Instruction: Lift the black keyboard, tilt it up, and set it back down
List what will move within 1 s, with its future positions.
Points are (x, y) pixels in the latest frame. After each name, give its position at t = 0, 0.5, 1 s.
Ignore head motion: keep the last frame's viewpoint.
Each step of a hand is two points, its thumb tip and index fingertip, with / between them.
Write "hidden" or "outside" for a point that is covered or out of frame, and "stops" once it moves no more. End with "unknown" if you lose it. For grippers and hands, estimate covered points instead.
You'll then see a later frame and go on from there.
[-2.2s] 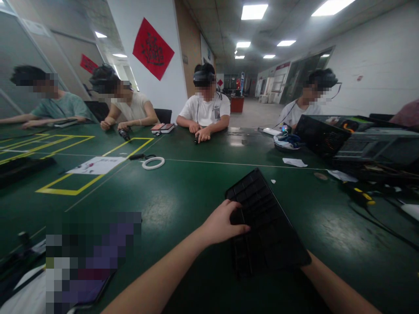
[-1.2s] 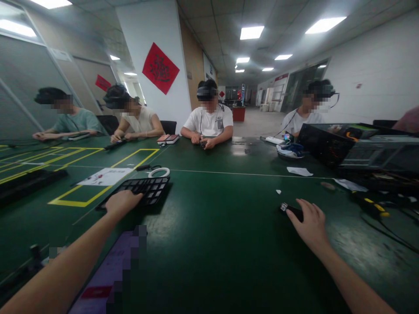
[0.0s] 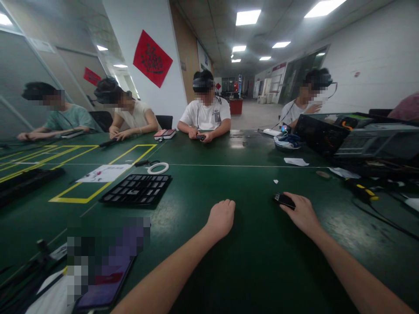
left hand: (233, 209)/(234, 211) (213, 202)/(214, 205) (126, 207)/(129, 207)

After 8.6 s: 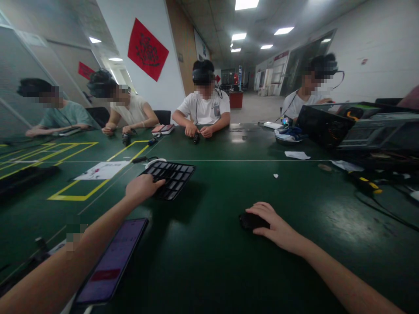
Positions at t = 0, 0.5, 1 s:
black keyboard-like gridded tray: (166, 180) (154, 188) (150, 188)
small black mouse-like device: (253, 222) (254, 223) (297, 194)
left hand: (165, 179)/(153, 188) (151, 180)/(141, 192) (110, 205)/(111, 210)
right hand: (255, 231)/(246, 211) (255, 233)/(245, 213) (293, 195)/(297, 187)

